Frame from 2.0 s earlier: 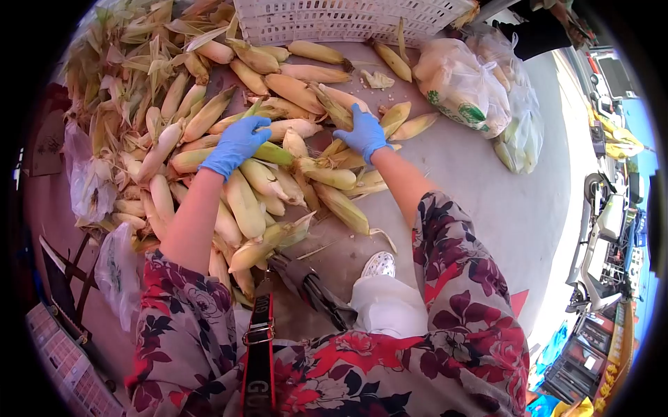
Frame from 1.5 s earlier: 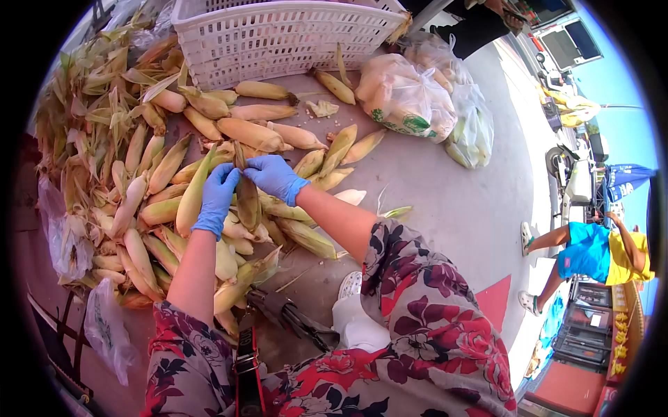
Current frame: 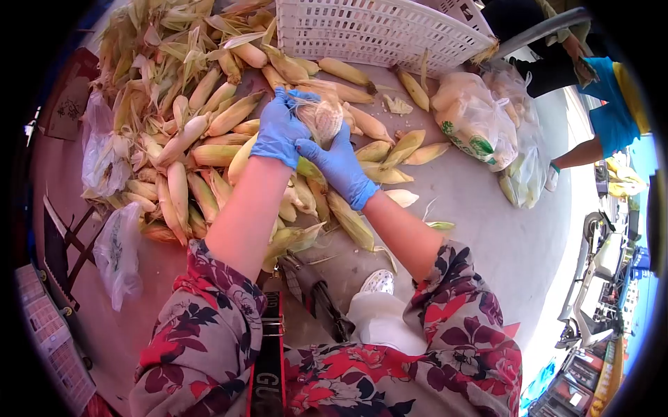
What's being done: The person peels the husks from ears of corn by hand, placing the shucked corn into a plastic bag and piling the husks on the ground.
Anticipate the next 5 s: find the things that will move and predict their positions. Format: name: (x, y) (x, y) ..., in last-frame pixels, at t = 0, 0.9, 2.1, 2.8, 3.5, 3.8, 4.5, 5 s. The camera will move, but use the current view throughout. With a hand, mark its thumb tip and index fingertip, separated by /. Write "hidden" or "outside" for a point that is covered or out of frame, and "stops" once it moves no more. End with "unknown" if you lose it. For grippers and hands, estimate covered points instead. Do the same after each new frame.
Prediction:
brownish ear of corn: (324, 120) (355, 114) (332, 143) (408, 1) hidden hidden hidden hidden
pale pinkish ear of corn: (183, 140) (183, 140) (183, 140) (183, 140) (181, 141) (202, 135) (188, 163) (197, 168)
long green corn husks: hidden hidden (301, 159) (222, 239) hidden hidden hidden hidden
left hand: (288, 87)/(298, 90) (344, 154)/(322, 110) (282, 116)/(310, 105) (236, 210)/(236, 197) (158, 173)/(145, 150) (171, 159)/(177, 149) (130, 137)/(154, 117) (150, 165)/(155, 165)
right hand: (302, 141)/(323, 112) (333, 110)/(332, 104) (330, 143)/(317, 141) (418, 1)/(393, 7) (199, 165)/(204, 166) (204, 158)/(202, 125) (168, 203)/(174, 192) (157, 227)/(161, 166)

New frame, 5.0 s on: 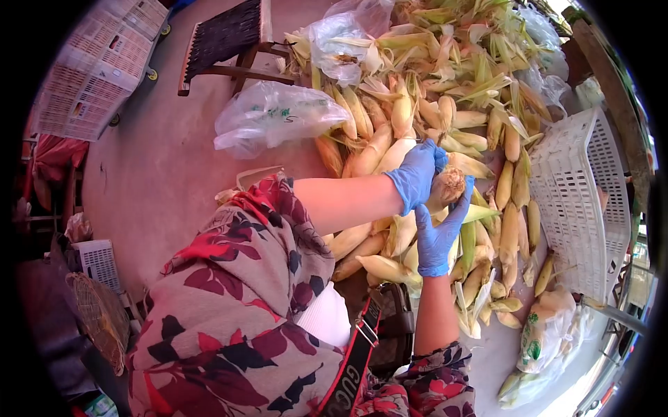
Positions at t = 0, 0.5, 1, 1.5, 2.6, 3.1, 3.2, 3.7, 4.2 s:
pale pinkish ear of corn: (447, 188) (482, 211) (440, 157) (450, 164) (515, 231) (483, 264) (477, 274) (481, 240) (481, 240)
pale corn husks: hidden hidden hidden hidden hidden (503, 380) (503, 380) (503, 380) (501, 350)
left hand: (434, 142)/(440, 150) (457, 210)/(455, 219) (457, 153)/(459, 164) (477, 177)/(475, 181) (544, 260)/(539, 254) (517, 295)/(510, 293) (508, 299)/(498, 299) (506, 261)/(501, 264) (473, 305)/(468, 297)
right hand: (415, 205)/(468, 181) (522, 208)/(498, 191) (499, 203)/(486, 212) (424, 202)/(422, 198) (546, 300)/(543, 297) (496, 319)/(504, 304) (495, 315)/(492, 304) (492, 348)/(512, 338) (490, 348)/(500, 341)

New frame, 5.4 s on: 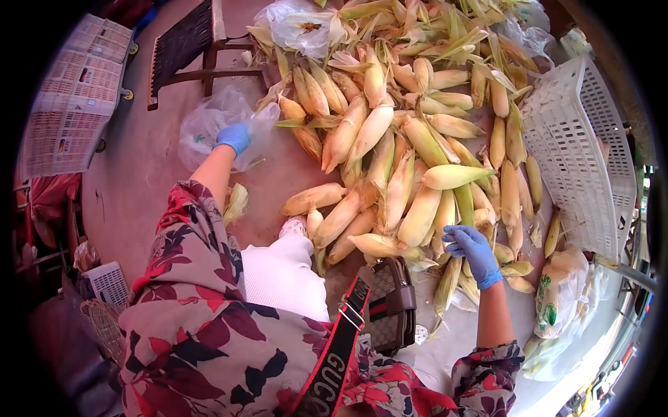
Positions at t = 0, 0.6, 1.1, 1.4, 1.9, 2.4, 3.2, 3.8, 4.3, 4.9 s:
pale yellow ear of corn: (375, 81) (375, 81) (375, 81) (375, 81) (375, 80) (436, 160) (408, 177) (413, 174) (481, 175) (431, 91)
plastic bag with green print: (224, 127) (197, 131) stops
long green corn husks: (236, 203) (236, 203) (264, 156) outside hidden hidden hidden hidden hidden hidden
left hand: (250, 137)/(243, 132) (230, 189)/(207, 155) (259, 137)/(262, 123) outside (392, 94)/(361, 85) (422, 187)/(424, 165) (430, 157)/(422, 153) (425, 124)/(432, 123) (414, 182)/(415, 166) (444, 79)/(442, 88)
right hand: (458, 231)/(449, 231) (428, 227)/(422, 227) (432, 229)/(428, 230) (432, 231)/(427, 230) (426, 217)/(421, 216) (457, 141)/(446, 132) (429, 158)/(425, 165) (448, 137)/(436, 135) (509, 157)/(500, 152) (502, 161)/(488, 151)

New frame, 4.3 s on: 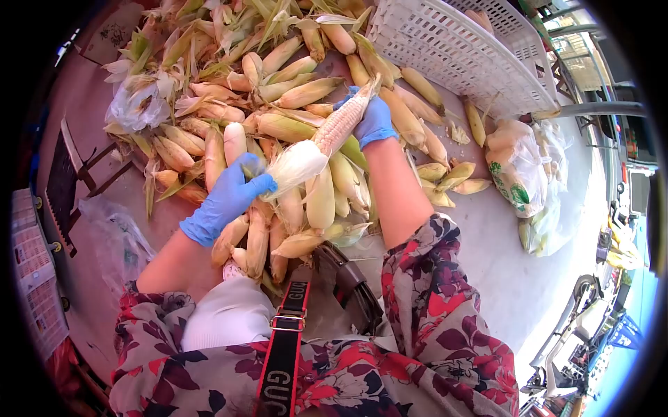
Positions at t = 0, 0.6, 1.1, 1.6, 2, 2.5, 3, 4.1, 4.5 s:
pale yellow ear of corn: (340, 123) (224, 94) (253, 90) (251, 122) (269, 176) (341, 166) outside hidden hidden
large clear plastic bag: (138, 103) (138, 103) (138, 103) (138, 103) (138, 103) (138, 103) (138, 103) (113, 58) (63, 93)
corn husks with silk: hidden hidden hidden hidden hidden hidden (477, 29) (337, 133) (363, 144)
left hand: (268, 180)/(263, 164) (228, 74)/(244, 78) (267, 112)/(269, 93) (255, 109)/(261, 107) (272, 157)/(287, 163) (320, 140)/(338, 145) (298, 111)/(293, 129) unknown
right hand: (365, 85)/(352, 87) (324, 101)/(300, 105) (247, 175)/(242, 146) (262, 171)/(287, 133) (315, 219)/(304, 200) (335, 209)/(348, 158) (510, 23)/(488, 9) (350, 101)/(350, 100) (381, 113)/(374, 116)

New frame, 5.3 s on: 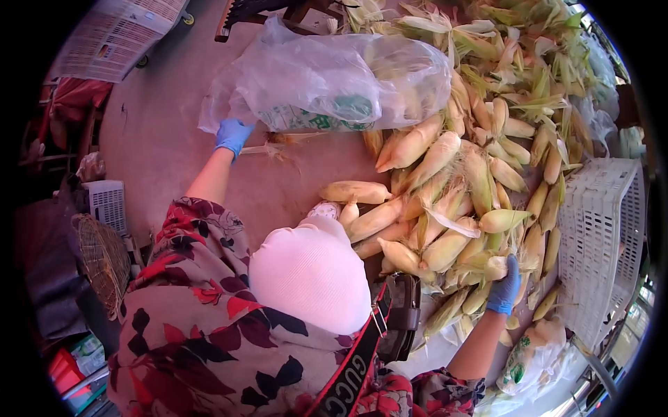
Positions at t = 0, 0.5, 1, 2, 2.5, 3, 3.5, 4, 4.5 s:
yellow-green ear of corn: (479, 182) (479, 182) (479, 182) (475, 171) (473, 196) (467, 283) (466, 279) stops
large clear plastic bag: (339, 83) (372, 85) (372, 85) hidden hidden hidden hidden hidden hidden
corn husks with silk: (485, 266) (481, 241) (484, 225) hidden hidden hidden hidden hidden hidden
thin husk strip: (266, 149) (344, 151) (478, 175) hidden hidden hidden hidden hidden hidden
bunch of unhusked corn ears: (397, 90) (397, 90) (397, 90) (397, 90) (437, 126) (496, 204) (495, 197) stops
left hand: (252, 129)/(240, 120) (336, 168)/(329, 165) (481, 208)/(481, 188) (385, 69)/(365, 57) (439, 130)/(437, 102) (512, 215)/(516, 206) (498, 104)/(495, 87) (513, 169)/(521, 187) (483, 77)/(476, 68)
right hand: (510, 258)/(507, 253) (494, 237)/(495, 226) (484, 239)/(484, 222) (471, 180)/(491, 169) (476, 208)/(491, 197) (462, 285)/(476, 281) (465, 281)/(478, 281) stops

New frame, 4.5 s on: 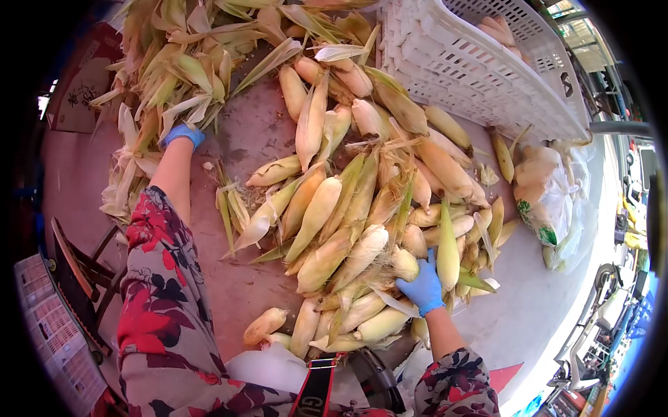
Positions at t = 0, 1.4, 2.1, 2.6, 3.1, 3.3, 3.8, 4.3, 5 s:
yellow-green ear of corn: (404, 264) (483, 220) (391, 215) (489, 212) (455, 238) (425, 214) (464, 212) (491, 228) (477, 204)
left hand: (206, 126)/(198, 124) (504, 281)/(488, 243) (348, 158)/(397, 167) (513, 223)/(519, 199) (498, 196)/(511, 217) (409, 156)/(427, 170) (444, 195)/(459, 220) (495, 273)/(482, 240) (488, 261)/(466, 217)
right hand: (399, 281)/(415, 264) (553, 242)/(541, 216) (487, 306)/(474, 329) (460, 311)/(495, 248) (458, 304)/(498, 266) (449, 291)/(490, 261) (496, 238)/(484, 212) (540, 218)/(527, 200) (523, 252)/(524, 231)

